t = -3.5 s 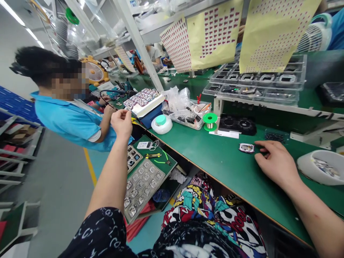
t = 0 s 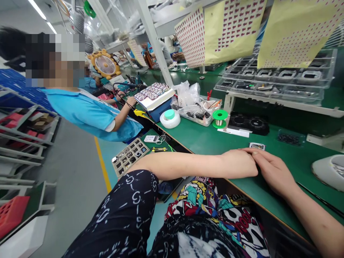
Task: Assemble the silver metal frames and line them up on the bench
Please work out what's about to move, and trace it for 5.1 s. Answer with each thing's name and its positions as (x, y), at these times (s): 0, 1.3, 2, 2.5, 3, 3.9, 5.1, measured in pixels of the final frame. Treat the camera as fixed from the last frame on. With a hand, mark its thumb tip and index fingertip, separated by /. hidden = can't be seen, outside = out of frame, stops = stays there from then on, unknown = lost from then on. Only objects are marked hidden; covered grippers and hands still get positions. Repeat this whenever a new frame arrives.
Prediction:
left hand: (246, 164)/(243, 167) (185, 114)/(186, 115) (142, 101)/(141, 100) (141, 103)/(141, 102) (144, 104)/(144, 104) (233, 167)/(233, 165) (246, 166)/(245, 163)
right hand: (251, 152)/(242, 152) (251, 157)/(251, 149) (250, 158)/(249, 149) (250, 158)/(249, 150) (247, 157)/(250, 147) (238, 167)/(235, 156) (237, 168)/(237, 158)

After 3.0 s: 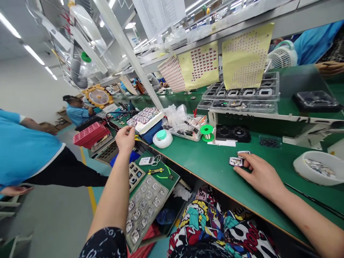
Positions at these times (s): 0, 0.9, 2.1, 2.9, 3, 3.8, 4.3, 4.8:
left hand: (136, 129)/(136, 128) (224, 178)/(225, 176) (235, 175)/(235, 172) (232, 177)/(231, 181) (232, 179)/(231, 182) (231, 179)/(230, 183) (229, 171)/(232, 170) (228, 171)/(228, 166)
right hand: (236, 166)/(238, 156) (230, 177)/(225, 166) (229, 178)/(227, 169) (239, 170)/(234, 168) (238, 171)/(233, 170) (238, 175)/(229, 171) (237, 172)/(227, 165) (233, 176)/(228, 170)

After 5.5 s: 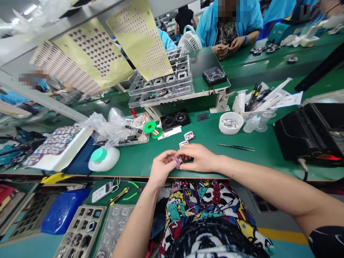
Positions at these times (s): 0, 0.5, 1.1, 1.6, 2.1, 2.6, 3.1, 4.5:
silver metal frame: (183, 144) (183, 144) (183, 144) (183, 144) (183, 144) (182, 145) (174, 139) (174, 139)
silver metal frame: (177, 162) (177, 161) (178, 156) (175, 157) (174, 157) (166, 146) (167, 141) (167, 139)
left hand: (180, 160)/(178, 154) (179, 160)/(178, 153) (182, 168)/(180, 150) (181, 166)/(179, 150) (179, 165)/(178, 150) (169, 150)/(166, 141) (170, 143)/(165, 135) (178, 142)/(171, 136)
right hand: (179, 166)/(177, 161) (178, 167)/(177, 159) (180, 160)/(179, 155) (179, 158)/(177, 155) (180, 158)/(177, 153) (184, 150)/(183, 152) (184, 153)/(180, 152) (188, 137)/(189, 129)

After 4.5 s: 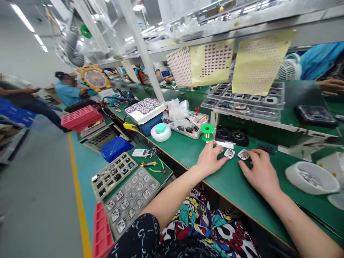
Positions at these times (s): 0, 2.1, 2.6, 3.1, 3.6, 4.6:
right hand: (241, 160)/(245, 153) (226, 169)/(224, 168) (225, 174)/(223, 164) (225, 175)/(222, 167) (224, 176)/(222, 166) (225, 175)/(225, 169)

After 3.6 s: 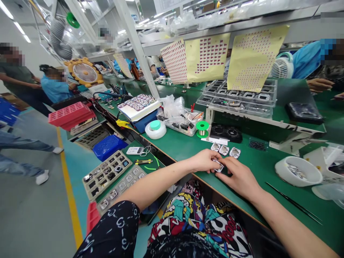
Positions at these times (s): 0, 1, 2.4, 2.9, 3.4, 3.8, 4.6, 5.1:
silver metal frame: (218, 166) (217, 165) hidden (226, 166) (219, 162) (221, 164) stops
right hand: (218, 171)/(216, 162) (219, 171)/(219, 165) (228, 162)/(220, 163) (231, 160)/(224, 157) (228, 166)/(221, 158) (225, 168)/(220, 160) (222, 169)/(219, 164) (222, 171)/(220, 164)

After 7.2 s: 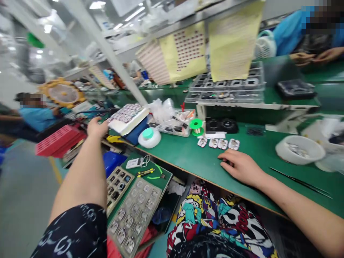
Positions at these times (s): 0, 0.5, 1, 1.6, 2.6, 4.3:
silver metal frame: hidden hidden hidden (216, 163) (224, 165) hidden
right hand: (223, 163)/(220, 160) (225, 164)/(221, 161) (225, 164)/(221, 161) (224, 169)/(219, 154) (222, 172)/(226, 166) (232, 160)/(226, 160)

